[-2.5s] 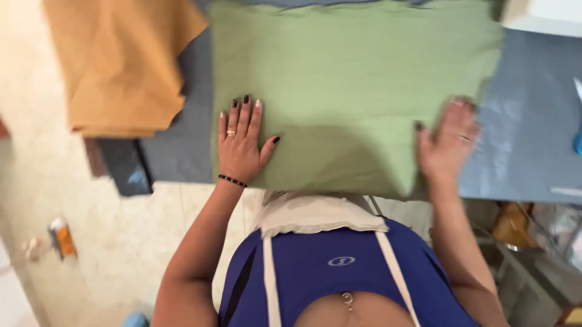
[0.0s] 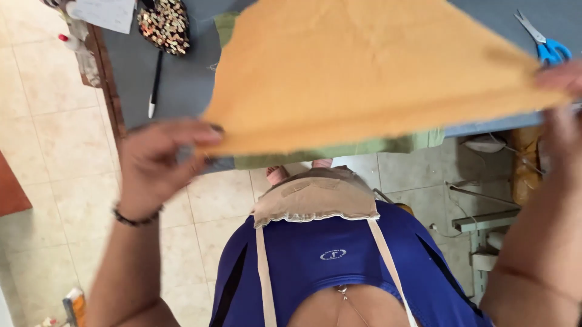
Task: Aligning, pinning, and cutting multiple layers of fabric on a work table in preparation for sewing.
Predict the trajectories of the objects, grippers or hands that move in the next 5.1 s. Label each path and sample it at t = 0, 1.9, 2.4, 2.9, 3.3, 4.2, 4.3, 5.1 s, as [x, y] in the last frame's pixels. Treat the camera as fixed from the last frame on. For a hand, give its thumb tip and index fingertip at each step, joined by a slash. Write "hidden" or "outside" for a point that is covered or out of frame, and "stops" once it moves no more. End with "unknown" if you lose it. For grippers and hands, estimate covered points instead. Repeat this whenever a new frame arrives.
orange fabric piece: [355, 73] hidden [332, 77] [327, 57] [366, 30] [342, 86] [343, 87] [295, 101]
green fabric piece: [364, 147] [364, 147] [364, 147] [364, 147] [364, 147] [364, 147] [364, 147] [244, 166]
right hand: [533, 100]/[524, 98] [367, 177]/[362, 178] [413, 117]/[428, 104] [407, 68]/[412, 67] outside [423, 102]/[428, 99] [421, 104]/[428, 101] [409, 67]/[408, 63]

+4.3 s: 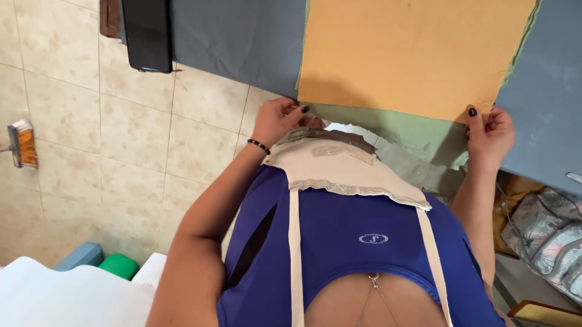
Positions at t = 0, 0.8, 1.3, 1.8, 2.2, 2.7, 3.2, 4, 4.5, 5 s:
orange fabric piece: [409, 45] [348, 33] [408, 26] [402, 64] stops
green fabric piece: [405, 133] [245, 84] [269, 67] [267, 65] [264, 28] [259, 49] [258, 55] [262, 48] [264, 41] [264, 35]
left hand: [302, 107]/[298, 116] [210, 58]/[208, 65] [244, 21]/[229, 23] unknown
right hand: [474, 109]/[483, 109] [491, 60]/[495, 54] [527, 68]/[535, 78] [479, 127]/[491, 120] [373, 107]/[377, 99] [314, 103]/[315, 93] [330, 110]/[331, 99] [374, 127]/[376, 122] [419, 123]/[425, 119] [442, 126]/[435, 124]

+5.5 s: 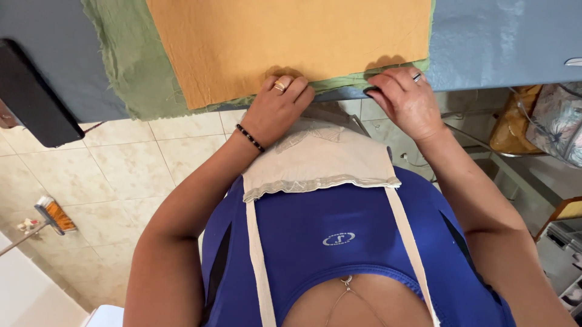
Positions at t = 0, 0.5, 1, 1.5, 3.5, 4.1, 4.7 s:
orange fabric piece: [293, 36] [293, 36] [293, 36] [288, 34] hidden [299, 44] outside
left hand: [308, 92]/[308, 91] [342, 83]/[342, 81] [340, 90]/[356, 82] [328, 98]/[346, 86] unknown
right hand: [369, 88]/[371, 80] [382, 83]/[385, 80] [404, 94]/[407, 85] [373, 58]/[368, 59] unknown

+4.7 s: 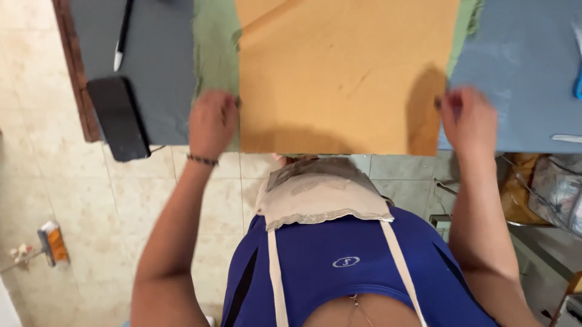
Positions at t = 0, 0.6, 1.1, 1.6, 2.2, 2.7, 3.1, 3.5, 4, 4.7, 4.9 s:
orange fabric piece: [344, 64] [352, 30] [343, 66] [326, 81] [322, 93] [312, 99] [411, 39] stops
green fabric piece: [216, 50] [216, 50] [216, 50] [196, 101] [203, 114] [213, 100] [213, 100] [213, 100] [231, 66] [284, 10] outside
right hand: [442, 100]/[450, 102] outside [290, 115]/[285, 109] [262, 114]/[261, 115] [259, 108]/[263, 111] [260, 139]/[252, 139] [360, 142]/[357, 135] [351, 128]/[352, 134] [352, 137]/[353, 135] [405, 147]/[403, 139] [399, 135]/[403, 146]

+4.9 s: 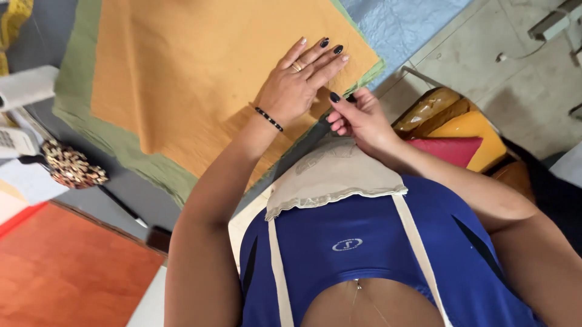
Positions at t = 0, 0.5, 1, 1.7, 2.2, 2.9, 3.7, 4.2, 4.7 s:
orange fabric piece: [218, 64] [218, 64] [218, 64] [235, 66] [229, 70] [236, 69] hidden hidden hidden
green fabric piece: [114, 141] [104, 135] [113, 136] [114, 201] stops
left hand: [313, 80]/[345, 57] [343, 99]/[352, 59] [348, 89]/[352, 83] [347, 85]/[345, 86] [330, 86]/[334, 81] [340, 107]/[347, 107] [358, 89]/[356, 94] [356, 88]/[357, 94] [142, 120]/[124, 110]
right hand: [333, 100]/[351, 100] [351, 104]/[351, 126] [348, 105]/[360, 91] [346, 109]/[357, 92] [347, 108]/[356, 85] [361, 98]/[368, 90] unknown

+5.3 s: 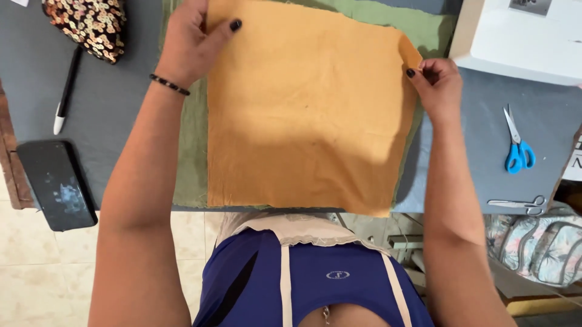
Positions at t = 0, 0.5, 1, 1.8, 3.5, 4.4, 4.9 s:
orange fabric piece: [307, 109] [317, 113] [312, 131] [316, 162] hidden [301, 164] [301, 164]
green fabric piece: [191, 136] [191, 136] [191, 136] [191, 136] [202, 174] [213, 163] [214, 164]
left hand: [235, 21]/[234, 16] [231, 25]/[220, 31] [220, 55]/[206, 56] [225, 184]/[207, 204] unknown
right hand: [413, 72]/[419, 69] [430, 74]/[430, 88] [419, 123]/[429, 116] [395, 198]/[402, 201] [363, 221]/[357, 222] [391, 207]/[395, 205] [392, 218]/[399, 218]

